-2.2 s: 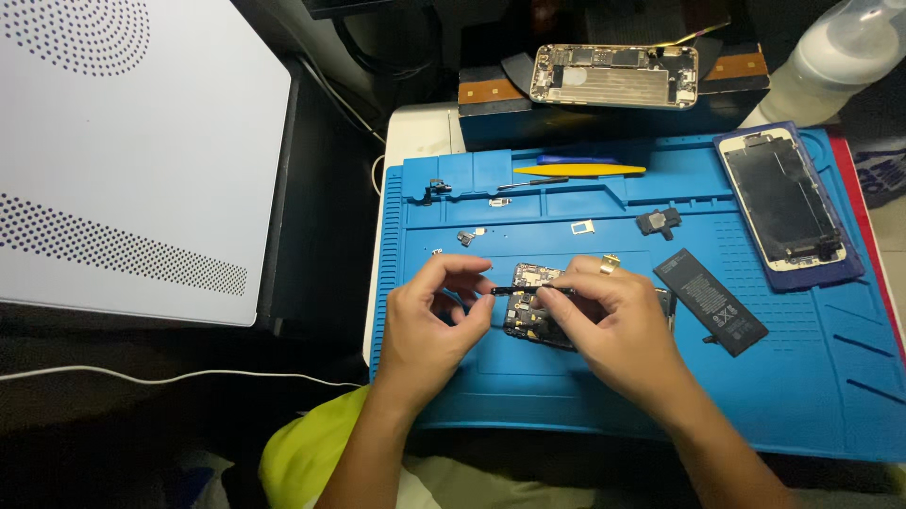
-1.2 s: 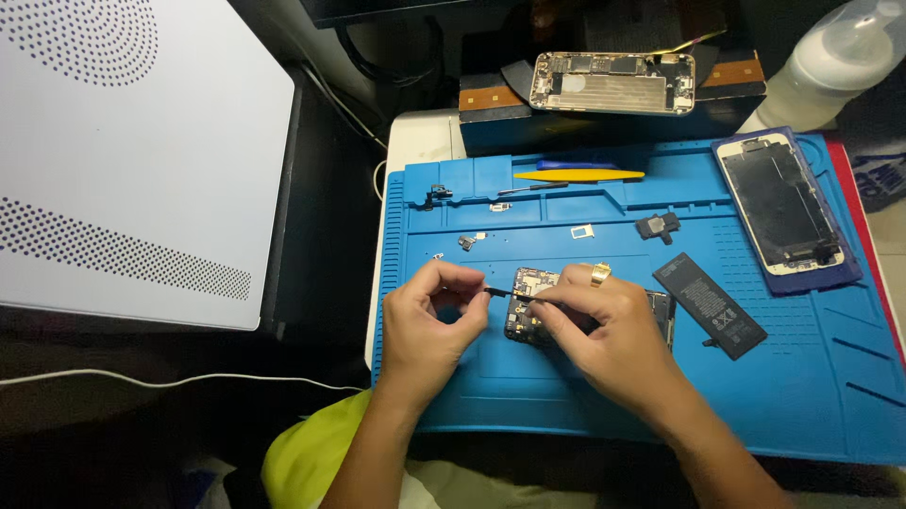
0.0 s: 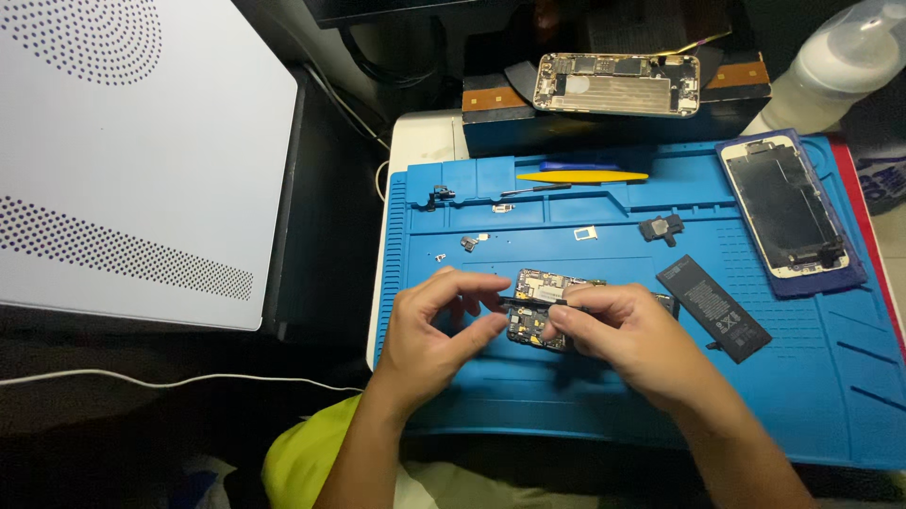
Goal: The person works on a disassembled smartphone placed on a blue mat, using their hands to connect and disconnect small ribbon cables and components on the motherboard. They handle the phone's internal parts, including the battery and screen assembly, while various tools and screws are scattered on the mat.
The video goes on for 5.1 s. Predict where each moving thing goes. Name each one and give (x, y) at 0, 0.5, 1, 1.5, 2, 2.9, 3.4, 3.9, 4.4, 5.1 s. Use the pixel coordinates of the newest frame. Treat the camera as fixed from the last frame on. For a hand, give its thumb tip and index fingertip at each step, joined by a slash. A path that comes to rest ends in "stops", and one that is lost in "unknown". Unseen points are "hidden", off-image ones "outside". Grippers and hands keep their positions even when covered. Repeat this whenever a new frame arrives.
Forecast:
opened smartphone with black battery and exposed motherboard: (583, 311) (583, 311) (583, 311) (583, 311) (583, 311) (583, 311) (587, 316) (587, 317) (603, 338) (630, 343)
narrow black plastic phone component: (538, 303) (569, 264) (572, 258) (606, 246) (615, 234) stops
left hand: (508, 318)/(505, 286) (497, 308)/(502, 301) (503, 302)/(499, 306) (474, 266)/(476, 265) (513, 302)/(516, 289) (545, 362)/(542, 345) (502, 311)/(497, 309) (495, 296)/(495, 293) (491, 293)/(498, 272) (492, 302)/(488, 298)
right hand: (553, 314)/(541, 343) (582, 272)/(570, 297) (584, 271)/(574, 290) (630, 260)/(622, 239) (651, 285)/(605, 234) (524, 382)/(489, 319) (565, 355)/(563, 271) (563, 354)/(572, 272) (582, 368)/(589, 314) (644, 315)/(655, 279)

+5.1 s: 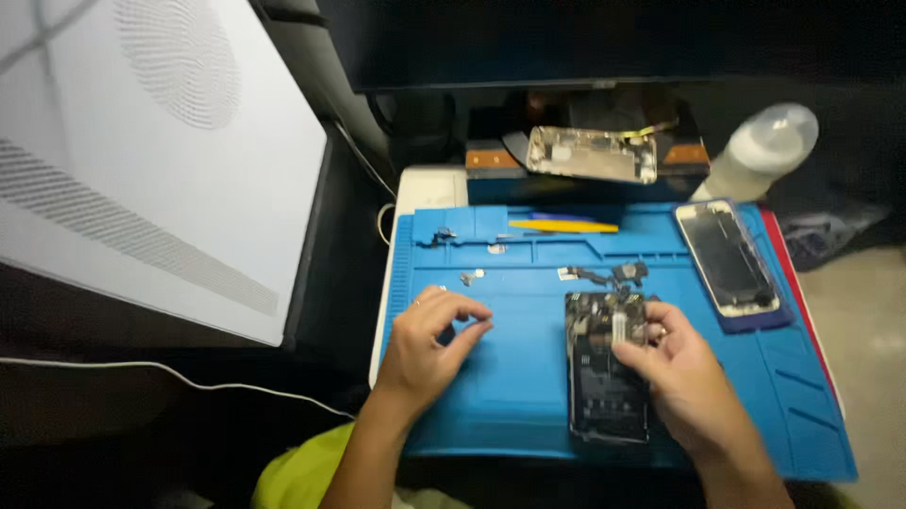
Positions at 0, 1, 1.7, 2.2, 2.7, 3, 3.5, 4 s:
opened smartphone with black battery and exposed motherboard: (606, 368) (592, 337) (573, 355) stops
left hand: (489, 324)/(486, 320) (501, 328)/(500, 323) (503, 320)/(498, 319) (507, 326)/(500, 318) (515, 318)/(515, 311) (509, 324)/(510, 319) (512, 317)/(519, 316) (515, 315)/(513, 316)
right hand: (617, 342)/(625, 312) (624, 338)/(654, 295) (589, 387)/(616, 314) (535, 393)/(549, 320) (532, 387)/(542, 324) (532, 387)/(541, 323) (590, 335)/(580, 317) (593, 328)/(581, 320)

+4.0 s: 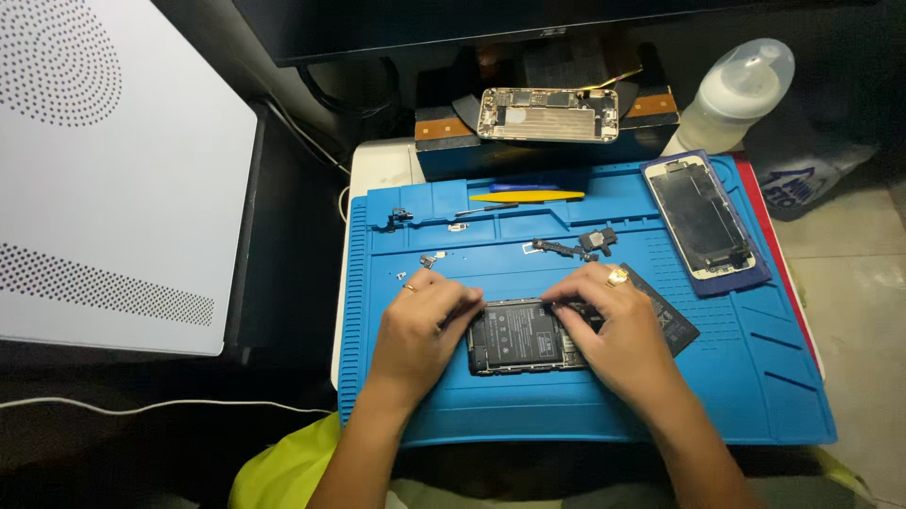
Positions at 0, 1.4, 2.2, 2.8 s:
right hand: (560, 307)/(547, 300) (582, 291)/(552, 292) stops

